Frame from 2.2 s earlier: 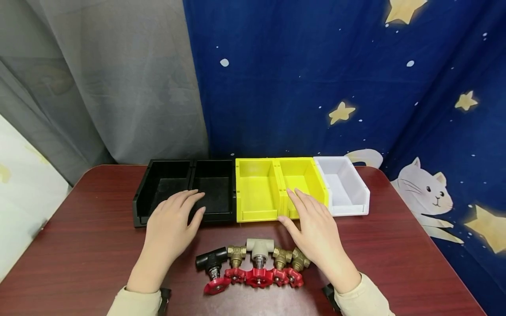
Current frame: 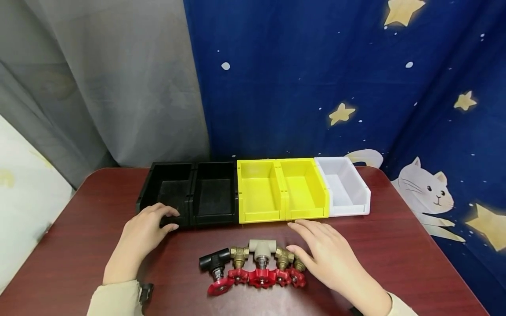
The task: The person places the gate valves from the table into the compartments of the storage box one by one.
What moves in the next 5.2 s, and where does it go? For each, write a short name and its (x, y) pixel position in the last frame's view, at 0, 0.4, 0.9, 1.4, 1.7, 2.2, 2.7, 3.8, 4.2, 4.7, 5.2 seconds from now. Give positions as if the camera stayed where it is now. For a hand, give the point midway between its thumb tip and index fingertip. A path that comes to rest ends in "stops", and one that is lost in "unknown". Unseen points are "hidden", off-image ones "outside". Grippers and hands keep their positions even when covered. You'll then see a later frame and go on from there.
brass gate valve with red handwheel: (300, 268) (300, 268) (300, 268) (298, 268) (298, 267) (301, 267) (311, 264) (342, 226) (345, 214) (347, 202) (346, 192)
right hand: (283, 237) (286, 254) (288, 268) (286, 269) (287, 268) (291, 270) (302, 267) (333, 229) (337, 217) (338, 204) (338, 194)

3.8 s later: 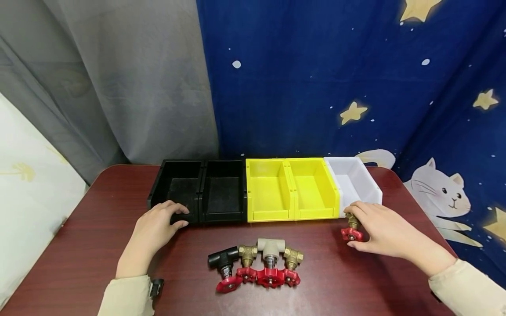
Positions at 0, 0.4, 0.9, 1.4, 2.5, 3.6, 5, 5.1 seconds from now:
brass gate valve with red handwheel: (353, 227) (356, 215) (358, 203) (357, 193) (346, 190) stops
right hand: (343, 230) (347, 218) (349, 205) (348, 194) (336, 193) (336, 192) (336, 211) (332, 215)

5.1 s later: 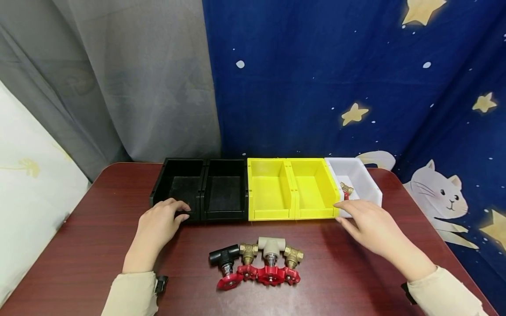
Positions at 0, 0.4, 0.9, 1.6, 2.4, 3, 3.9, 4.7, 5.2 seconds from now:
brass gate valve with red handwheel: (292, 264) (292, 264) (292, 264) (292, 264) (290, 263) (294, 262) (304, 251) (312, 223) (314, 205)
right hand: (333, 214) (317, 228) (300, 246) (285, 264) (281, 265) (283, 262) (294, 250) (301, 224) (304, 206)

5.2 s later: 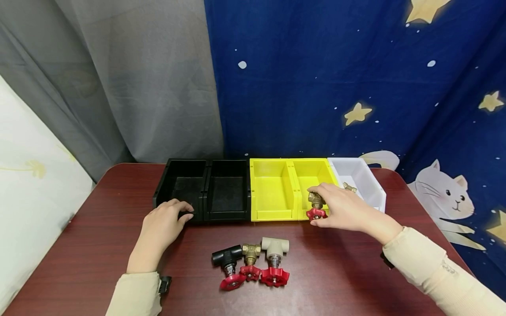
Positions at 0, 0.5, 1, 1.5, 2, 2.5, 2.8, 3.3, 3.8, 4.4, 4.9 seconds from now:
brass gate valve with red handwheel: (316, 205) (316, 193) (313, 189) (310, 192) stops
right hand: (306, 207) (306, 194) (304, 190) (302, 192) (300, 194) (301, 194) (301, 195) (303, 194) (304, 198) (295, 217) (284, 230)

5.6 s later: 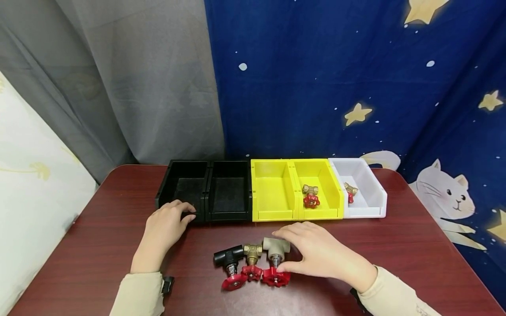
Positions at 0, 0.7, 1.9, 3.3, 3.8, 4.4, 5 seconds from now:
beige plastic gate valve with red handwheel: (276, 261) (275, 261) (275, 261) (277, 226) (278, 205) (276, 194) (271, 191)
right hand: (270, 252) (262, 264) (263, 263) (266, 227) (267, 207) (267, 195) (261, 191)

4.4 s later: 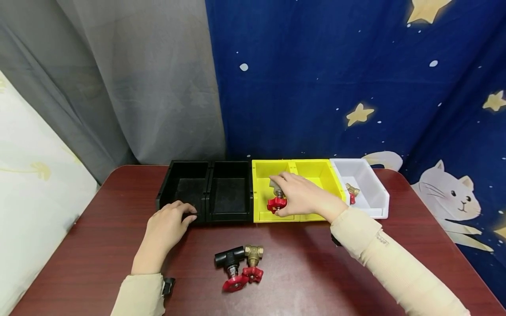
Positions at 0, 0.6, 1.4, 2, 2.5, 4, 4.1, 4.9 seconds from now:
beige plastic gate valve with red handwheel: (277, 195) (272, 192) (267, 194) (266, 196) (266, 196) (270, 196) stops
right hand: (268, 196) (263, 192) (259, 194) (258, 195) (258, 197) (277, 204) (281, 205) (330, 198)

